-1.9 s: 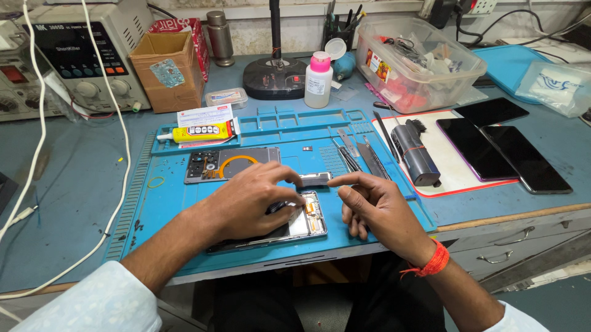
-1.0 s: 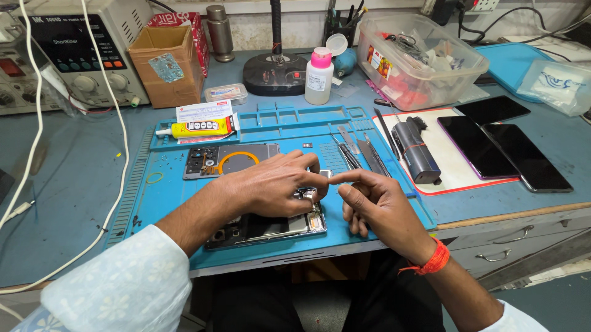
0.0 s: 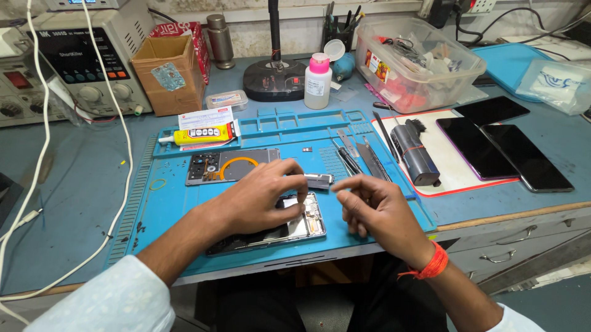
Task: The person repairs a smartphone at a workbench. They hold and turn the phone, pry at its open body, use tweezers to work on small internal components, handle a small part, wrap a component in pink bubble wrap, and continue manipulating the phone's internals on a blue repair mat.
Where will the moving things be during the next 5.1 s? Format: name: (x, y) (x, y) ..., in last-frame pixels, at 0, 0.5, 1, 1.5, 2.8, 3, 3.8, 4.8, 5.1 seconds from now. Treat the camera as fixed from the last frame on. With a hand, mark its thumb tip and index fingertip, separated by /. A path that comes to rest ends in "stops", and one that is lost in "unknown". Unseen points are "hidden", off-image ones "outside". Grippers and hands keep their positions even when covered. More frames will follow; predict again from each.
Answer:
opened smartphone body: (272, 227) (276, 228) (278, 229) (279, 229) (273, 221) (273, 220) (295, 222) (297, 216) (299, 216)
metal tweezers: (349, 162) (349, 162) (349, 162) (349, 162) (349, 162) (349, 162) (349, 162) (344, 173) (356, 199)
left hand: (300, 213)/(299, 201) (300, 212)/(301, 206) (302, 213)/(301, 202) (303, 213)/(305, 202) (281, 258)/(281, 194) (274, 252)/(280, 191) (283, 248)/(282, 214) (307, 277)/(304, 225) (297, 242)/(254, 190)
right hand: (340, 195)/(331, 193) (317, 221)/(319, 213) (321, 218)/(325, 214) (319, 215)/(315, 213) (325, 244)/(304, 189) (323, 244)/(301, 185) (304, 285)/(328, 222) (356, 185)/(366, 180) (352, 184)/(354, 188)

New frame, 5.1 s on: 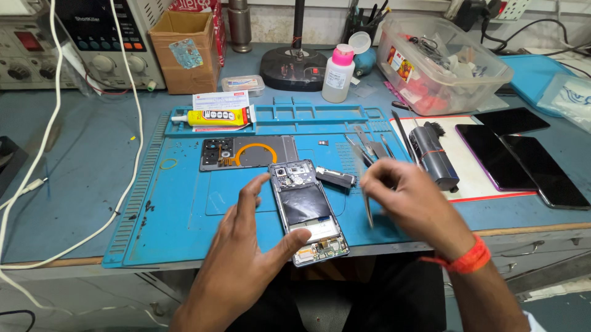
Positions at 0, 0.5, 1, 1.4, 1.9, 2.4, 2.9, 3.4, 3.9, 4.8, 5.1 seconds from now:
opened smartphone body: (307, 210) (308, 208) (300, 197) stops
metal tweezers: (367, 198) (344, 192) (336, 185) (370, 169) (346, 204) (331, 207) (318, 202) (320, 203) (337, 198) (396, 203) (390, 229)
left hand: (304, 236)/(262, 179) (265, 190)/(256, 165) (273, 178)/(256, 156) (285, 200)/(271, 162) (311, 257)/(308, 204) (310, 252)/(305, 206) (309, 250)/(304, 207) (310, 251)/(303, 209) (309, 250)/(304, 208) (304, 249)/(297, 205) (304, 248)/(298, 204)
right hand: (363, 182)/(363, 186) (352, 191)/(344, 200) (343, 189)/(331, 187) (384, 191)/(378, 189) (337, 228)/(347, 231) (335, 231)/(340, 219) (328, 228)/(343, 225) (331, 228)/(344, 222) (329, 224)/(343, 225) (409, 200)/(384, 198) (382, 228)/(376, 219)

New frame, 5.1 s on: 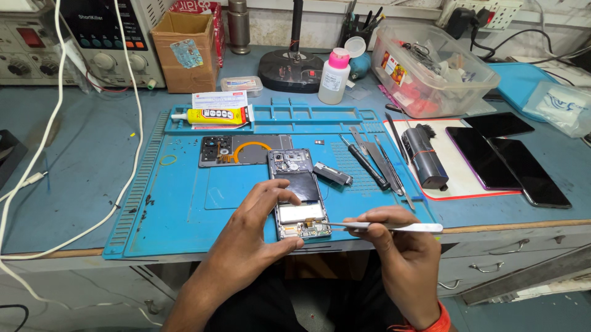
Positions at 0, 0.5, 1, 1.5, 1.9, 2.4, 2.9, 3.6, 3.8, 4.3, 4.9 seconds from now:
metal tweezers: (383, 226) (385, 231) (378, 244) (376, 244) (376, 244) (403, 222) (414, 192) (400, 194) (400, 195) (401, 195) (391, 196)
small green circuit board: (316, 229) (316, 229) (316, 229) (315, 227) (314, 226) (315, 226) (316, 214) (319, 206) (319, 207) (316, 215) (312, 216)
left hand: (300, 245)/(294, 202) (299, 245)/(294, 204) (297, 244)/(292, 204) (298, 243)/(292, 205) (301, 234)/(291, 224) (298, 233)/(294, 226) (305, 208)/(299, 204) (309, 193)/(307, 192) (310, 194)/(310, 193) (306, 212)/(309, 204) (310, 204)/(316, 193)
right hand: (375, 226)/(369, 216) (378, 228)/(366, 223) (376, 241)/(368, 232) (377, 242)/(368, 233) (378, 242)/(367, 234) (419, 229)/(405, 216) (423, 191)/(408, 182) (407, 193)/(390, 185) (405, 194)/(390, 186) (406, 194)/(390, 187) (401, 195)/(384, 188)

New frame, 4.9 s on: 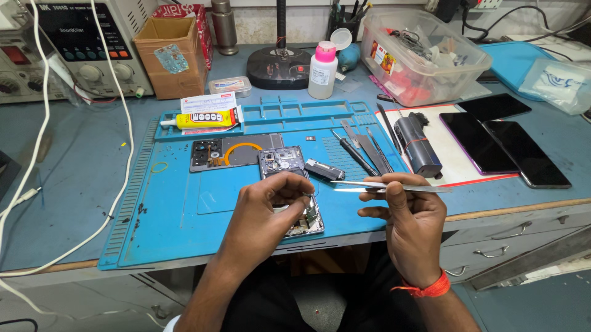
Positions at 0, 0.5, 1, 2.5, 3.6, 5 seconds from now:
metal tweezers: (388, 187) (381, 210) (372, 233) (362, 246) (365, 240) (329, 203)
left hand: (307, 201)/(312, 190) (303, 211)/(303, 199) (301, 223)/(300, 209) (298, 228)/(297, 216) stops
right hand: (396, 186)/(381, 180) (372, 211)/(370, 200) (369, 232)/(363, 224) (360, 247)/(357, 236) (362, 241)/(358, 230) (318, 210)/(333, 212)

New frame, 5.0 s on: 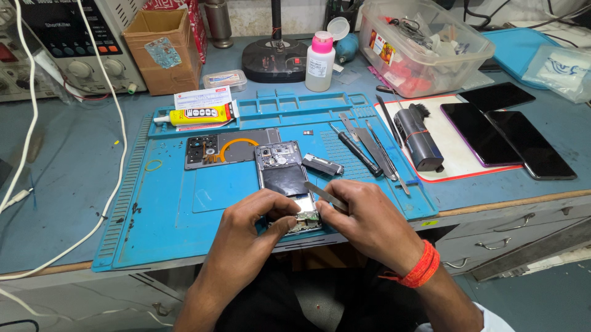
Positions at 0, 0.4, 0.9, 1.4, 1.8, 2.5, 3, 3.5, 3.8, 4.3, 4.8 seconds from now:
metal tweezers: (328, 198) (332, 188) (352, 181) (356, 180) (356, 180) (356, 180) (356, 179) (343, 136) (342, 147) (340, 167) (340, 167)
small green circuit board: (307, 217) (304, 215) (297, 197) (295, 193) (296, 197) (297, 199) (304, 195) (326, 144) (325, 142) (327, 147) (326, 149)
clear plastic tub of parts: (423, 49) (423, 49) (423, 49) (423, 49) (423, 49) (423, 49) (423, 49) (423, 49) (423, 49) (423, 49) (434, 34)
left hand: (297, 222)/(294, 210) (295, 214)/(292, 206) (282, 198)/(279, 190) (278, 195)/(273, 187) (276, 195)/(272, 184) (277, 195)/(272, 187) (286, 198)/(282, 192) (318, 142)/(317, 132) (314, 136)/(320, 126) (318, 153)/(325, 143) (319, 158)/(326, 148)
right hand: (317, 205)/(332, 207) (323, 199)/(335, 202) (328, 189)/(333, 201) (330, 189)/(333, 200) (331, 190)/(334, 201) (330, 191)/(333, 200) (334, 185)/(335, 189) (347, 144)/(343, 123) (341, 154)/(339, 134) (388, 75)/(384, 63) (394, 65)/(395, 61)

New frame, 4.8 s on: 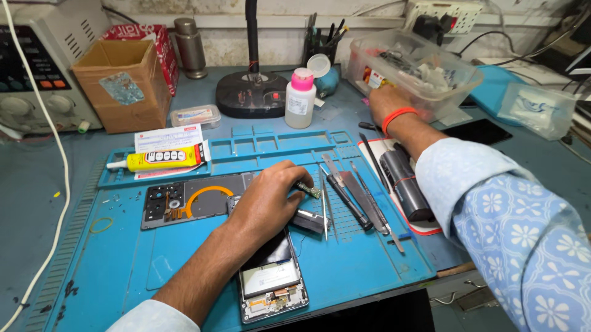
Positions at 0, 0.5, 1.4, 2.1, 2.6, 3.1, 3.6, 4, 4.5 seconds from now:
pink bubble wrap pouch: hidden hidden (342, 118) (304, 153) (309, 150) (317, 141) (311, 144) (303, 139) (304, 145)
left hand: (301, 197)/(308, 186) (305, 202)/(312, 190) (314, 156)/(297, 130) (293, 167)/(299, 153) (299, 169)/(301, 149) (290, 161)/(289, 136) (279, 153)/(272, 121) (274, 142)/(270, 131) (277, 140)/(277, 141)
right hand: (373, 98)/(375, 94) (375, 92)/(378, 91) (352, 95)/(347, 98) (313, 162)/(308, 158) (328, 146)/(318, 151) (318, 154)/(312, 147) (313, 160)/(307, 156) (321, 150)/(313, 148) (319, 151)/(313, 150)

